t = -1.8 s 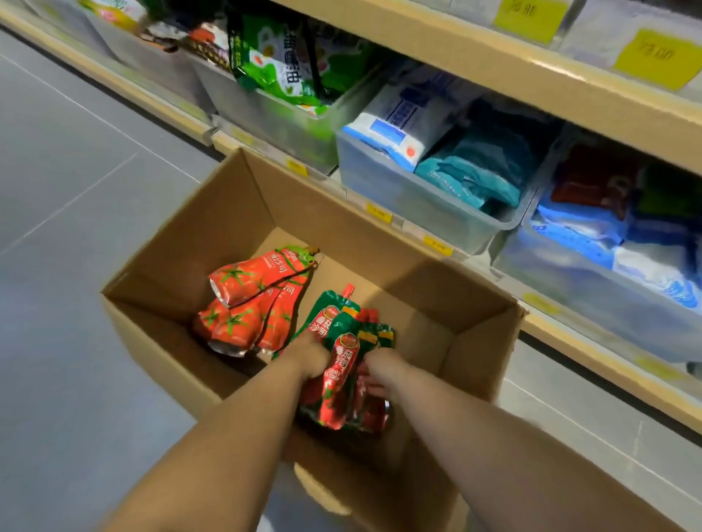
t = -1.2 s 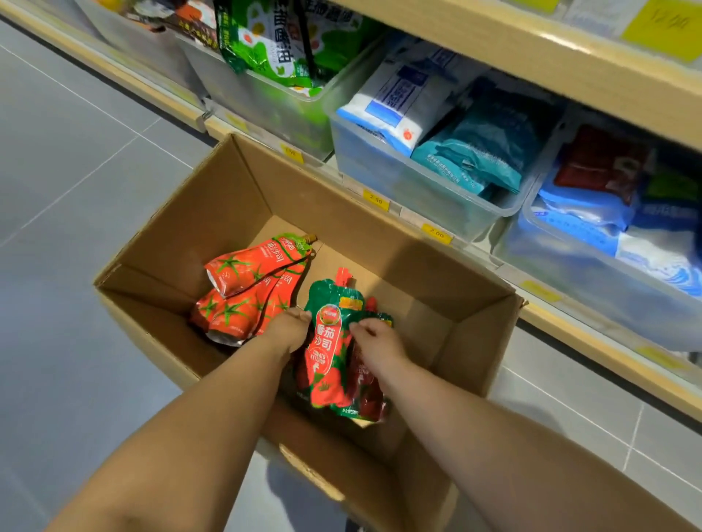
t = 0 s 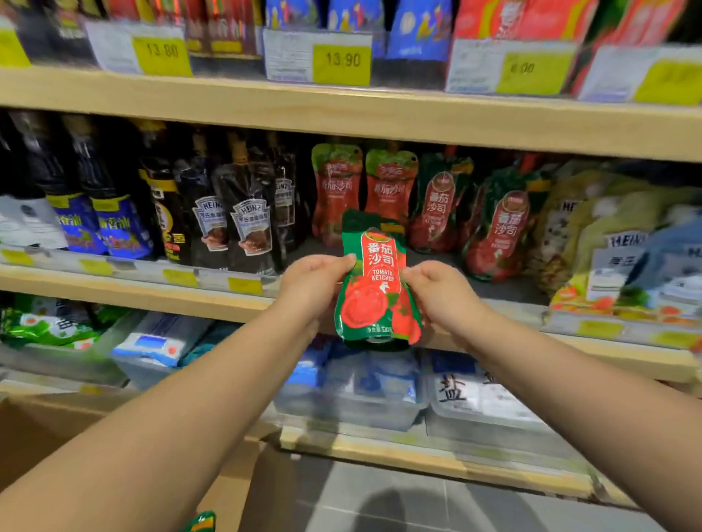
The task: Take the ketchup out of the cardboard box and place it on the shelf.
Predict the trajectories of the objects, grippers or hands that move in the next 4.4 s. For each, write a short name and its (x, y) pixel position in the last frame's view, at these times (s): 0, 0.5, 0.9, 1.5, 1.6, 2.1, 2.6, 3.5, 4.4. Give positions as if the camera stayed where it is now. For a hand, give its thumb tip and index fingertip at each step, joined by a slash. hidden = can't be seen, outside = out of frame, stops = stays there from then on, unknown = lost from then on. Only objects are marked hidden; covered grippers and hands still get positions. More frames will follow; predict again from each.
dark green ketchup pouch: (376, 280) (418, 227) (425, 230) (439, 214) (441, 213) (452, 218) stops
red ketchup pouch with light green top: (45, 512) (45, 512) (45, 512) (45, 512) (45, 512) (45, 512) (45, 512) (53, 513) (173, 437)
left hand: (356, 259)/(356, 269) (422, 222)/(407, 216) (416, 251)/(413, 241) (447, 244)/(437, 242) (442, 245)/(435, 238) (266, 309)/(278, 293) outside outside/(42, 514) (161, 426)/(151, 438)
right hand: (399, 266)/(404, 290) (457, 229)/(450, 237) (461, 253)/(450, 246) (458, 244)/(454, 238) (464, 240)/(459, 236) (307, 309)/(327, 315) (153, 491)/(156, 492) (93, 522)/outside (195, 393)/(186, 400)

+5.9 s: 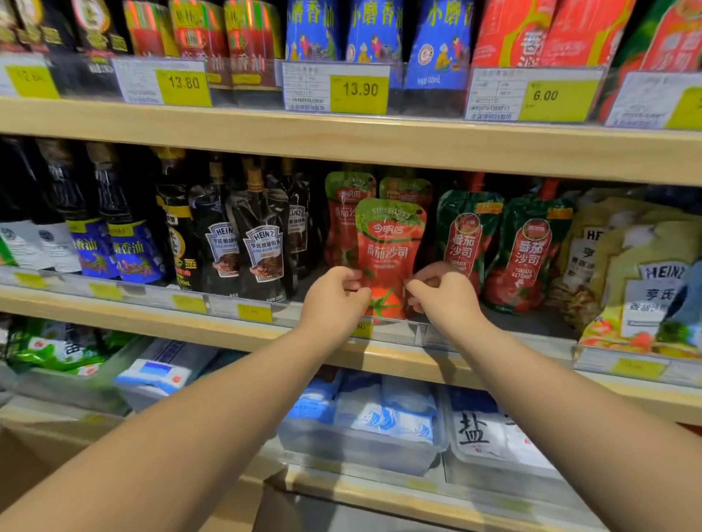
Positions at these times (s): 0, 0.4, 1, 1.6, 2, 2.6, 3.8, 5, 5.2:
red ketchup pouch with light green top: (387, 258) (394, 248) (398, 236) stops
red ketchup pouch with light green top: outside outside outside outside outside outside (113, 451) (338, 247) (338, 250)
left hand: (368, 285)/(359, 271) (377, 293)/(374, 273) (367, 279)/(372, 260) (132, 440)/(132, 425) outside outside (142, 397)/(142, 420) (319, 280)/(318, 252) (322, 293)/(320, 270)
right hand: (407, 279)/(409, 283) (416, 287)/(402, 275) (406, 269)/(401, 268) (180, 430)/(187, 414) outside outside (208, 412)/(206, 425) (370, 273)/(365, 270) (369, 286)/(358, 280)

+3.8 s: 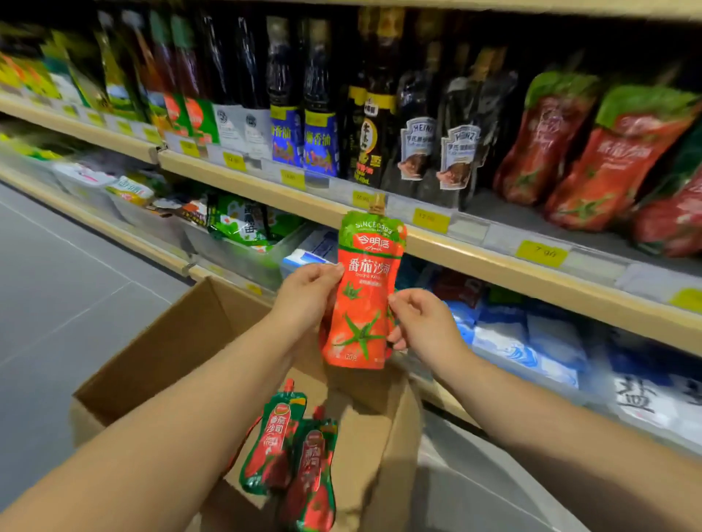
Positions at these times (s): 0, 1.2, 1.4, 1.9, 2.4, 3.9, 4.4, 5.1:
dark green ketchup pouch: (310, 474) hidden hidden hidden hidden (312, 463) (303, 434) (384, 317)
red ketchup pouch with light green top: (363, 291) (560, 156) (557, 160) (545, 136) (560, 128) hidden hidden (551, 139)
left hand: (343, 265)/(346, 282) (532, 186)/(529, 157) (527, 203)/(518, 180) (527, 187)/(517, 168) (526, 172)/(531, 156) (300, 443)/(305, 441) (309, 428)/(310, 420) (357, 285)/(360, 296)
right hand: (390, 293)/(386, 304) (589, 190)/(577, 188) (584, 205)/(562, 199) (547, 190)/(533, 188) (563, 175)/(550, 165) (336, 424)/(331, 422) (325, 396)/(319, 405) (419, 279)/(407, 296)

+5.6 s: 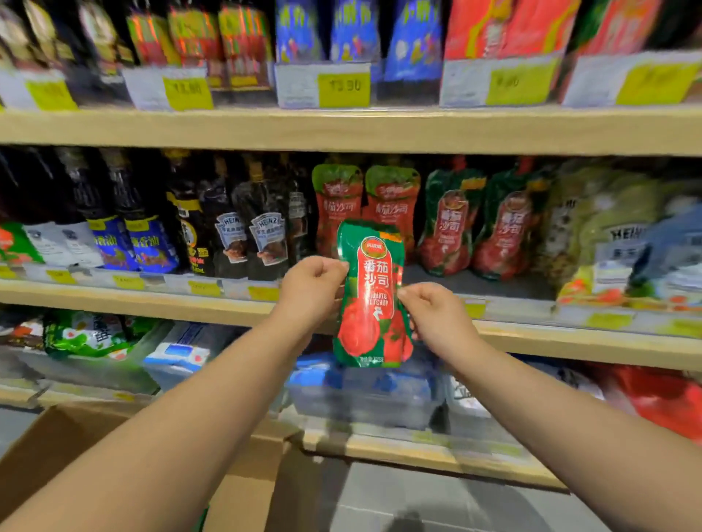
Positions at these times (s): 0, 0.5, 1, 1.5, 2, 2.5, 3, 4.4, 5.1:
dark green ketchup pouch: (373, 294) (472, 221) (489, 239) (532, 244) stops
dark green ketchup pouch: outside outside outside outside outside outside outside (179, 435) (354, 301)
left hand: (346, 261)/(349, 275) (448, 222)/(446, 212) (452, 271)/(450, 254) (499, 275)/(493, 258) (377, 287)/(389, 275) (187, 465)/(183, 482) outside (161, 433)/(173, 446) (322, 277)/(322, 306)
right hand: (396, 287)/(396, 308) (503, 213)/(493, 219) (515, 255)/(510, 251) (551, 274)/(557, 255) (423, 290)/(422, 288) (223, 423)/(224, 456) (210, 510)/outside (216, 417)/(214, 430) (382, 289)/(378, 309)

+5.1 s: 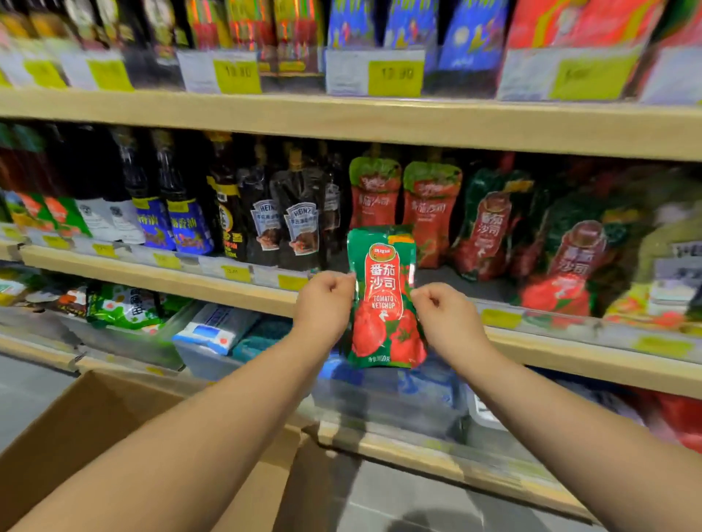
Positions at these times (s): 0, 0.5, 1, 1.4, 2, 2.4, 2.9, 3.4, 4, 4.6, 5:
dark green ketchup pouch: (384, 297) (479, 222) (474, 242) (509, 243) (515, 245) stops
red ketchup pouch with light green top: hidden hidden hidden hidden hidden hidden (144, 515) (153, 531) (197, 447) (310, 344) (381, 278)
left hand: (351, 271)/(349, 300) (442, 218)/(440, 226) (441, 258)/(432, 247) (480, 265)/(466, 248) (348, 289)/(357, 283) (196, 439)/(203, 429) (146, 491)/(135, 494) (151, 489)/(148, 499) (170, 421)/(173, 429) (276, 311)/(286, 320) (351, 257)/(368, 268)
right hand: (412, 289)/(407, 309) (511, 226)/(502, 226) (509, 255)/(507, 243) (531, 268)/(540, 247) (379, 301)/(395, 306) (233, 411)/(240, 419) (192, 493)/(184, 495) (180, 516)/(167, 529) (216, 412)/(210, 436) (326, 326)/(324, 346) (406, 256)/(404, 275)

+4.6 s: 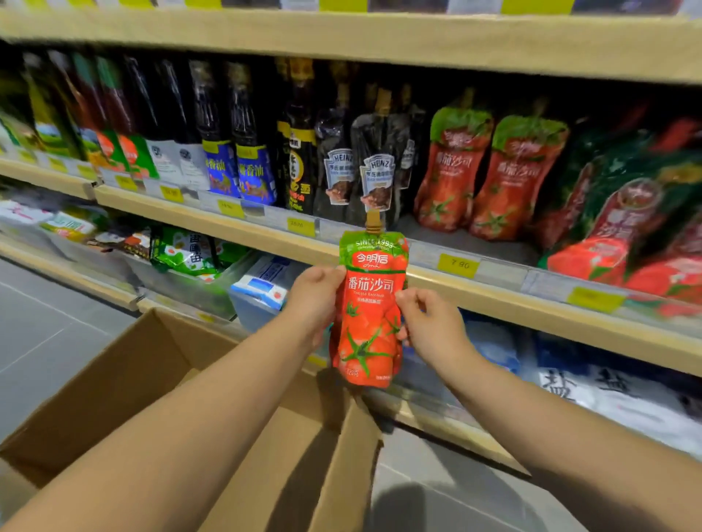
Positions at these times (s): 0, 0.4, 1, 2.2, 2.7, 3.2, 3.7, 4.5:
red ketchup pouch with light green top: (370, 307) (449, 246) (483, 204) (519, 214) (519, 214) hidden hidden hidden
red ketchup pouch with light green top: (144, 441) (144, 441) (144, 441) (144, 441) (144, 441) (152, 432) (188, 453) (261, 367)
left hand: (343, 268)/(351, 278) (434, 215)/(450, 229) (468, 194)/(471, 185) (438, 212)/(443, 196) (226, 379)/(229, 369) (179, 427)/(155, 420) (192, 427)/(192, 433) (244, 345)/(250, 350)
right hand: (396, 288)/(393, 308) (495, 219)/(493, 239) (534, 197)/(521, 200) (506, 226)/(510, 203) (271, 359)/(267, 350) (221, 450)/(218, 443) (222, 462)/(214, 465) (288, 364)/(280, 375)

